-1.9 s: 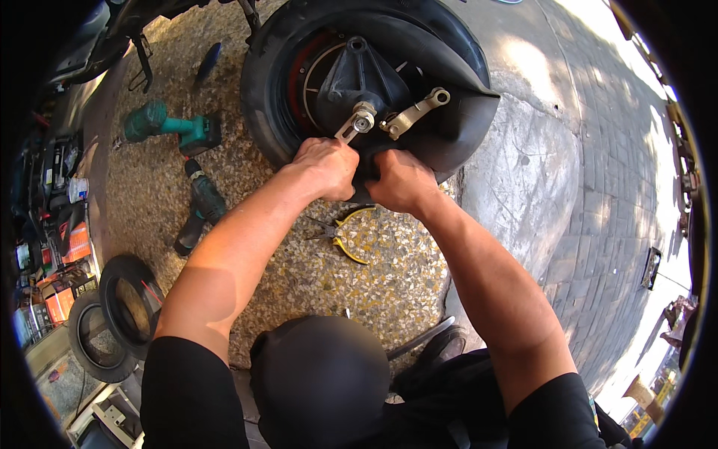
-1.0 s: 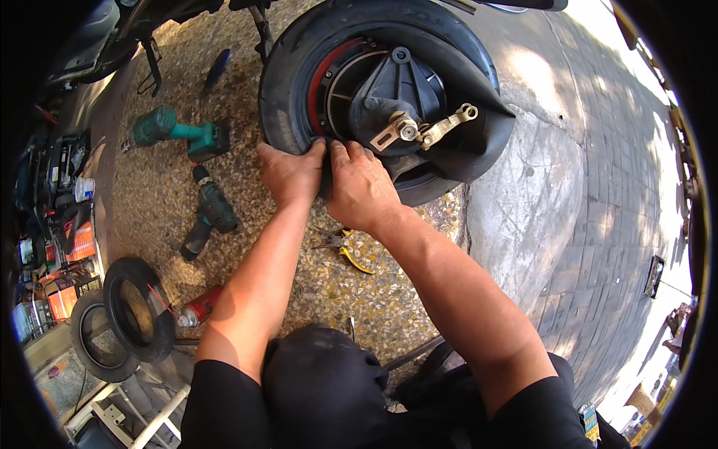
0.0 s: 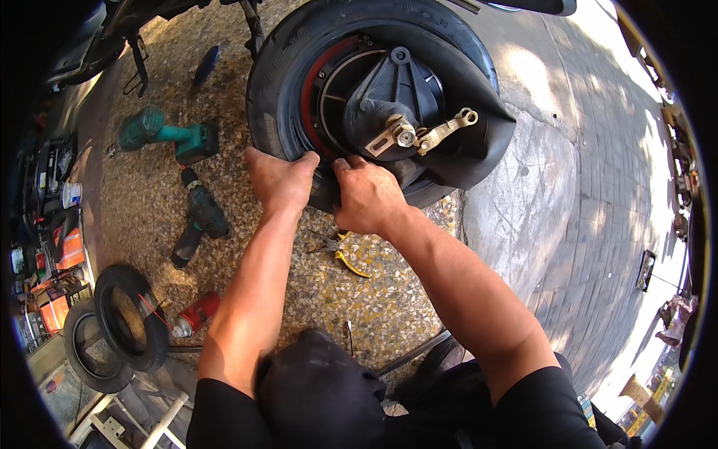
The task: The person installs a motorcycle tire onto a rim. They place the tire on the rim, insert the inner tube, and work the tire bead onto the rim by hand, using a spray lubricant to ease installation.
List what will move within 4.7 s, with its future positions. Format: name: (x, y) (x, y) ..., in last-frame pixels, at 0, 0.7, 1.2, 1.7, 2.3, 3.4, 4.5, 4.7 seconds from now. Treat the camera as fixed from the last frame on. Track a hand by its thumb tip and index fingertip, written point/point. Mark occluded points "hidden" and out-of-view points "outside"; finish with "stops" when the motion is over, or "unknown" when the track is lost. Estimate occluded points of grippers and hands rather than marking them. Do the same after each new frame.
black rubber inner tube: (477, 110) (481, 107) (481, 107) (481, 107) (464, 96) (439, 89) (448, 87) (446, 88)
left hand: (311, 152)/(267, 147) (310, 147)/(258, 144) (295, 149)/(233, 145) (356, 209)/(331, 173) (399, 205)/(384, 173) (413, 182)/(398, 179) (434, 181)/(415, 184) (443, 181)/(416, 179)
right hand: (345, 203)/(340, 170) (390, 230)/(379, 203) (442, 223)/(434, 213) (472, 207)/(464, 196) (454, 177)/(447, 170) (445, 188)/(441, 183) (453, 180)/(451, 171) (487, 119)/(507, 94)

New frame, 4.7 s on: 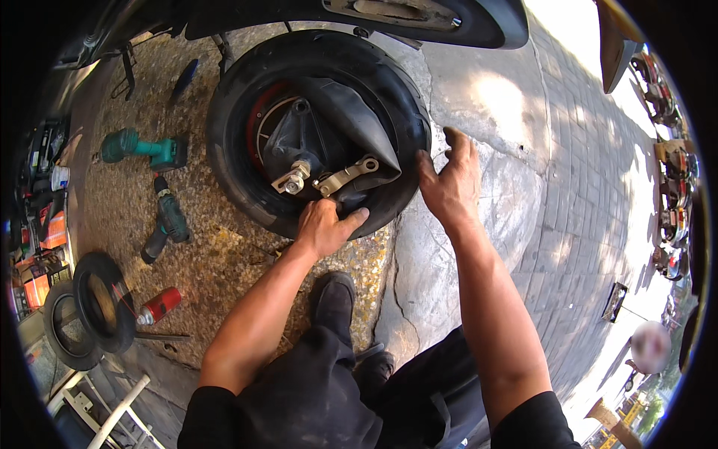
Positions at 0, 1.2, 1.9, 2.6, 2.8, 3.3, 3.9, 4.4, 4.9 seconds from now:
black rubber inner tube: (366, 129) (348, 118) (356, 111) (360, 111) (357, 114) (350, 110) (356, 109) stops
left hand: (366, 213)/(347, 207) (355, 106)/(362, 104) (354, 87)/(380, 84) (347, 77)/(358, 76) (344, 76)/(356, 72) (341, 83)/(363, 73) (343, 83)/(370, 78) (345, 97)/(348, 93) (353, 108)/(361, 101)
right hand: (414, 157)/(440, 131) (377, 137)/(416, 92) (390, 136)/(417, 100) (378, 134)/(417, 71) (378, 133)/(413, 79) (383, 135)/(416, 89) (385, 141)/(421, 91) stops

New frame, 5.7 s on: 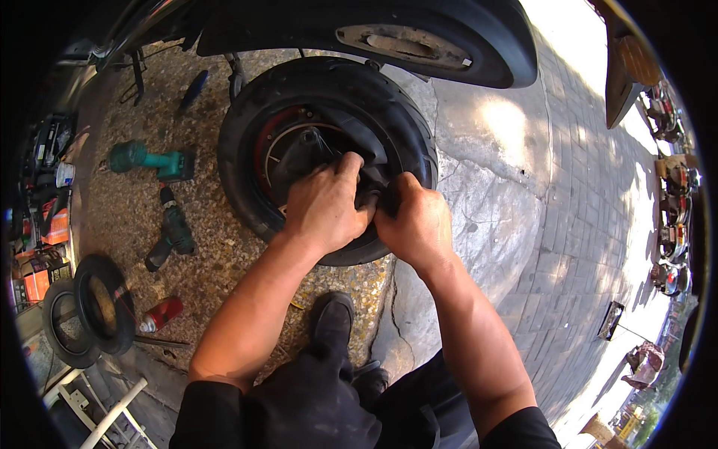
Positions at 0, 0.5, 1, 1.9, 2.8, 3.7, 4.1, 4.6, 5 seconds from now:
black rubber inner tube: (368, 146) (368, 146) (369, 167) (371, 165) (375, 160) (359, 146) (359, 145) (358, 143) (357, 140)
black drum brake plate with brass lever: (305, 163) (307, 180) stops
left hand: (370, 197)/(356, 162) (304, 141)/(284, 131) (358, 242)/(348, 209) (366, 243)/(353, 217) (401, 217)/(404, 185) (401, 173)/(418, 170) (377, 176)/(386, 161) (400, 166)/(409, 162) (381, 164)/(383, 156)
right hand: (384, 208)/(393, 193) (391, 202)/(399, 196) (394, 241)/(380, 221) (384, 229)/(382, 223) (424, 148)/(435, 136) (411, 153)/(431, 140) (412, 154)/(430, 143) stops

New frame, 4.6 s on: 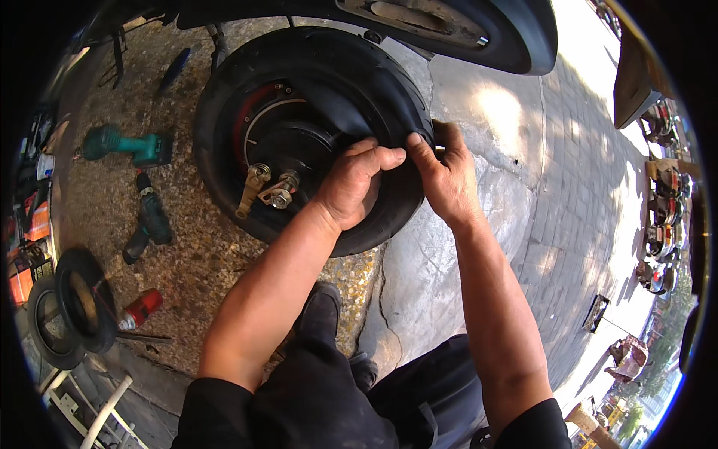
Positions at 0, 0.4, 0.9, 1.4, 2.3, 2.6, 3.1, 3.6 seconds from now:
left hand: (396, 147)/(406, 144) (376, 145)/(377, 136) (358, 102)/(386, 101) (330, 95)/(349, 87) (308, 77)/(333, 80) (330, 73)/(364, 69) (396, 208)/(372, 170) (345, 256)/(333, 216)
right hand: (408, 135)/(425, 126) (408, 136)/(426, 128) (406, 138)/(427, 129) (404, 137)/(426, 129) (392, 156)/(423, 147) (396, 166)/(423, 157) (401, 164)/(422, 146) (379, 207)/(386, 176)

